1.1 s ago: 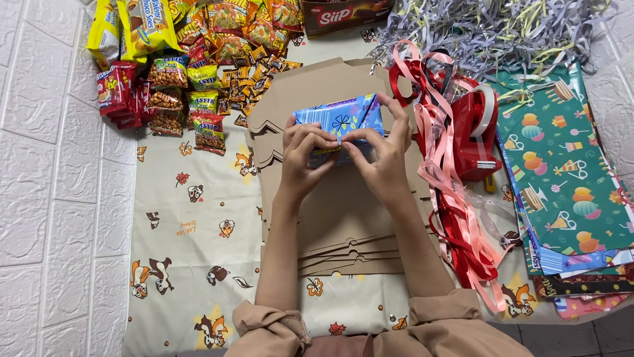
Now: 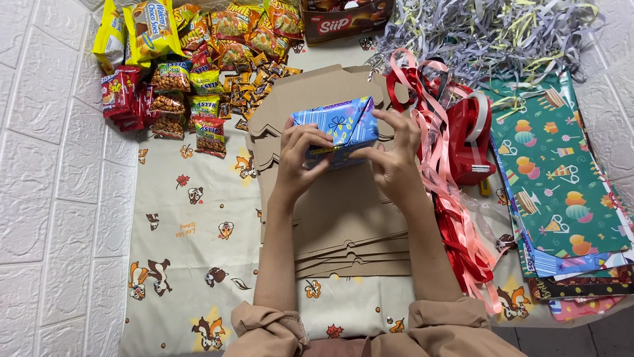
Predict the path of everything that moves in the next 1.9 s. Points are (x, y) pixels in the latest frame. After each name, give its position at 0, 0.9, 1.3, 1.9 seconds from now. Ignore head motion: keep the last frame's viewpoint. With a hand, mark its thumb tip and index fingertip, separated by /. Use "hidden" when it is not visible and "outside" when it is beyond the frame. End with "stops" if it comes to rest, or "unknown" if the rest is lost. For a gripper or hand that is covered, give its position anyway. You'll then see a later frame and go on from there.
blue gift-wrapped box: (335, 131) (341, 157) (349, 182) (341, 171)
left hand: (335, 153)/(332, 148) (339, 185)/(341, 182) (345, 256)/(352, 259) (309, 192)/(306, 168)
right hand: (379, 146)/(352, 156) (403, 142)/(397, 115) (366, 210)/(384, 177) (347, 195)/(374, 170)

